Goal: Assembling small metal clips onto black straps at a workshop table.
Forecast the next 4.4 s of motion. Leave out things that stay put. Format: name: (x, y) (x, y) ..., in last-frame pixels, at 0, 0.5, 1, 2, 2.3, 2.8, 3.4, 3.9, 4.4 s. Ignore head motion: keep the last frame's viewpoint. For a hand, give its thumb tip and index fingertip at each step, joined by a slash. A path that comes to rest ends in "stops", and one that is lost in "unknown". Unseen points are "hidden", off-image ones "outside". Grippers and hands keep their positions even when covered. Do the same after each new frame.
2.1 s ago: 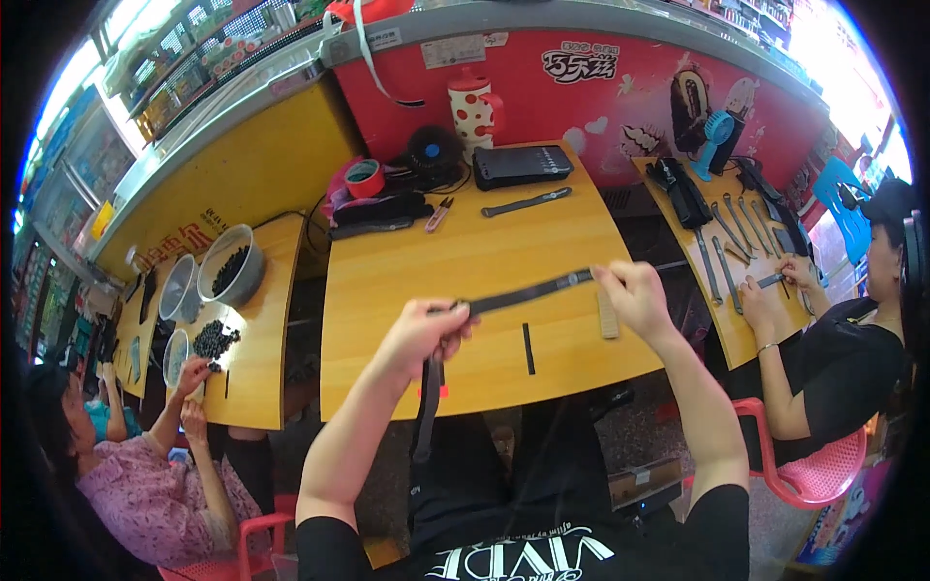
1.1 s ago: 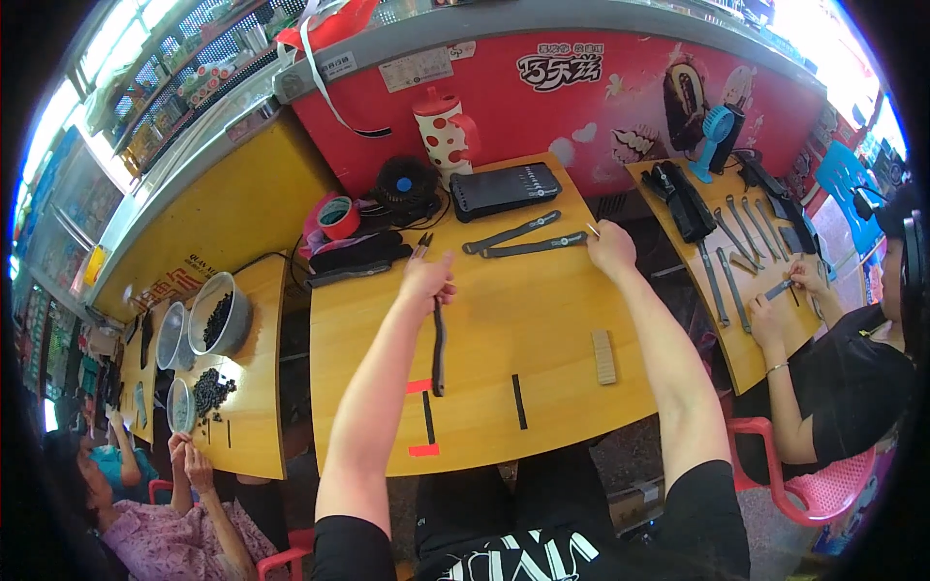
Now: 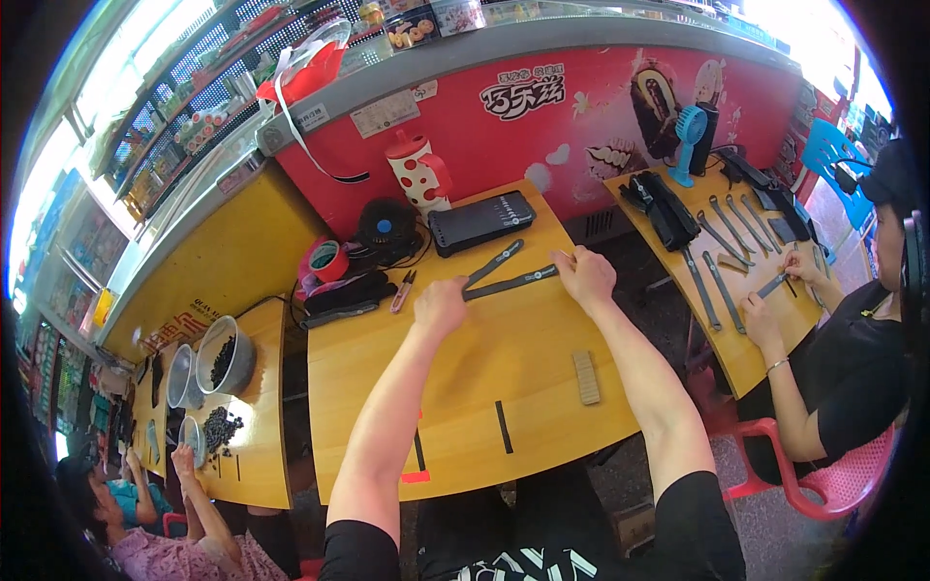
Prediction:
black strap with white logo: (509, 283) (549, 260) (528, 272) (499, 283) stops
black strap with white logo: hidden (383, 352) (351, 364) hidden hidden (449, 501) (467, 523) (474, 533) (475, 531)
thin metal pin tool: hidden (592, 240) (585, 249) (552, 239) (547, 237) (532, 332) (489, 513) stops
left hand: (462, 298)/(463, 287) (444, 305)/(460, 284) (429, 293)/(436, 256) (461, 316)/(463, 304) (458, 314)/(448, 298) (409, 398)/(459, 390) (451, 489)/(481, 489) (462, 502)/(493, 501) (464, 500)/(493, 500)
right hand: (556, 256)/(575, 265) (595, 253)/(600, 254) (588, 258)/(596, 258) (538, 252)/(545, 250) (548, 246)/(555, 245) (505, 494)/(497, 464) (502, 526)/(497, 519) (505, 526)/(499, 523) (505, 526)/(497, 513)

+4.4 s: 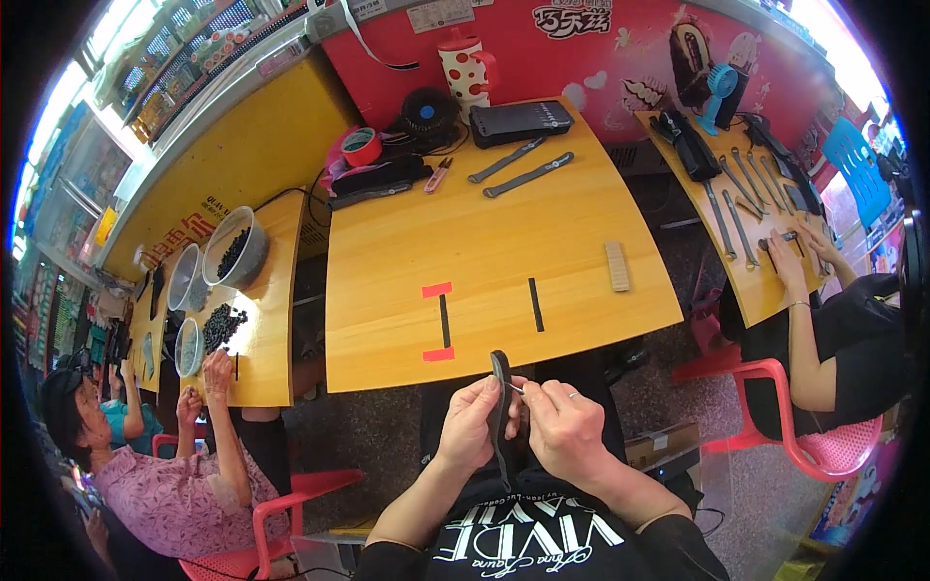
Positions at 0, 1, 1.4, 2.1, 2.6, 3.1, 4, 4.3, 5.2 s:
black strap with white logo: (501, 415) (501, 414) (501, 404) (519, 410) (478, 430) (494, 445) (497, 446) (497, 444) (510, 440)
thin metal pin tool: (517, 386) (514, 385) (515, 389) (625, 388) (707, 380) (516, 415) (518, 418) (518, 418) hidden
left hand: (492, 379)/(522, 382) (491, 378)/(520, 384) (503, 389)/(515, 397) (517, 410)/(517, 410) (483, 440)/(479, 444) (490, 420)/(515, 423) (484, 411)/(515, 423) (485, 412)/(518, 420) (508, 428)/(525, 437)
right hand: (533, 411)/(528, 391) (536, 408)/(530, 384) (531, 415)/(533, 390) (525, 437)/(528, 380) (638, 394)/(653, 349) (533, 423)/(529, 412) (533, 427)/(528, 421) (534, 425)/(529, 421) (519, 432)/(542, 432)

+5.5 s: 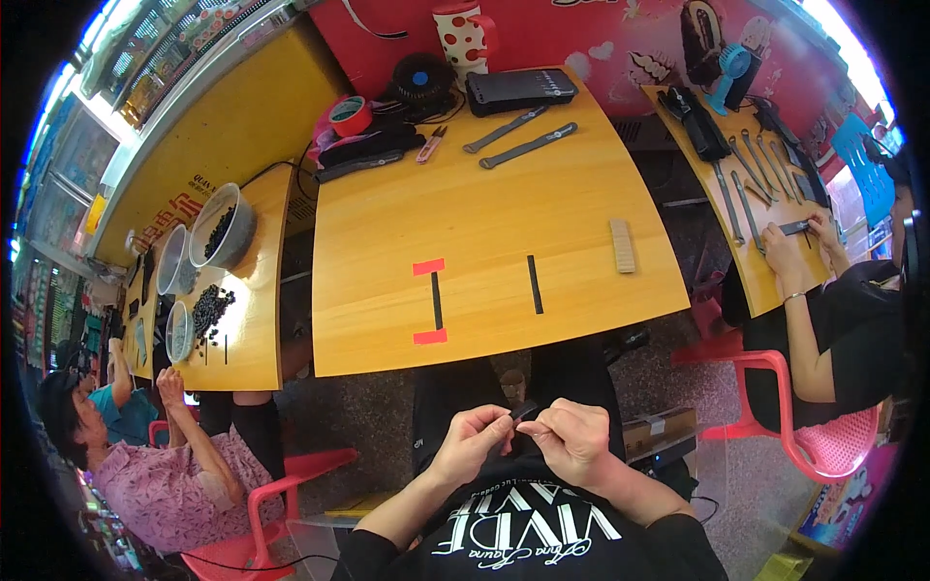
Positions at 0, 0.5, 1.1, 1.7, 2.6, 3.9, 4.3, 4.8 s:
thin metal pin tool: hidden hidden (511, 461) (523, 447) (529, 392) (529, 397) hidden hidden
left hand: (504, 418)/(518, 424) (497, 418)/(519, 425) (494, 409)/(518, 416) (501, 416)/(522, 420) (486, 401)/(518, 410) (500, 410)/(511, 429) (506, 413)/(511, 430) (509, 411)/(528, 400)
right hand: (520, 425)/(542, 428) (516, 421)/(534, 398) (517, 427)/(522, 421) (535, 422)/(531, 402) (540, 405)/(539, 389) (536, 418)/(527, 401) (521, 418)/(525, 417) (526, 419)/(535, 418)

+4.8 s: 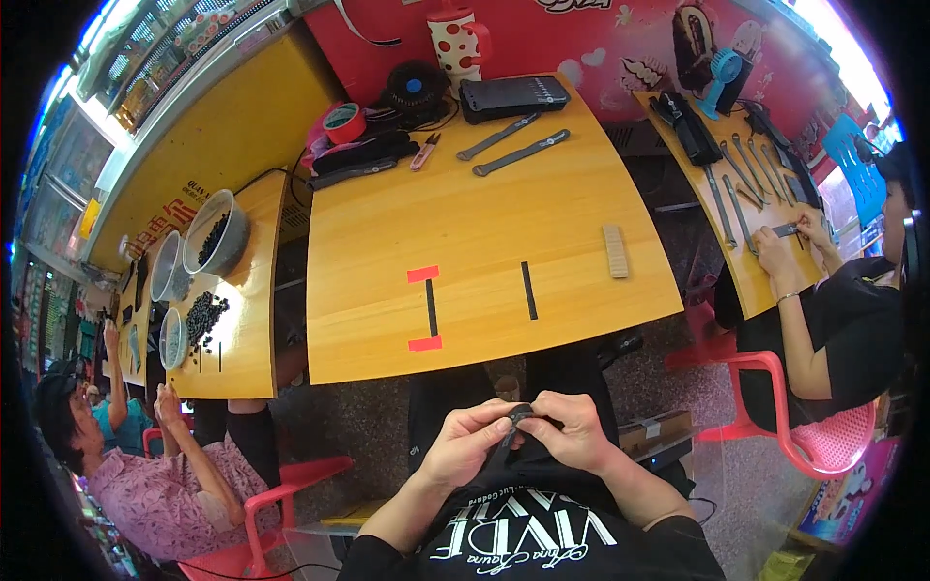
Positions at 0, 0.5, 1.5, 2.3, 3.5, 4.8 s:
black strap with white logo: (509, 433) (516, 438) (521, 444) (524, 435) (530, 438) (511, 442)
thin metal pin tool: hidden hidden (596, 428) hidden (551, 451) (531, 494)
left hand: (507, 416)/(526, 405) (518, 431)/(535, 422) (520, 430)/(537, 419) (519, 424)/(535, 410) (524, 419)/(535, 405) (501, 400)/(519, 400)
right hand: (524, 424)/(533, 423) (532, 430)/(547, 424) (542, 428)/(551, 427) (540, 420)/(549, 394) (544, 409)/(543, 396) (531, 461)/(525, 453)

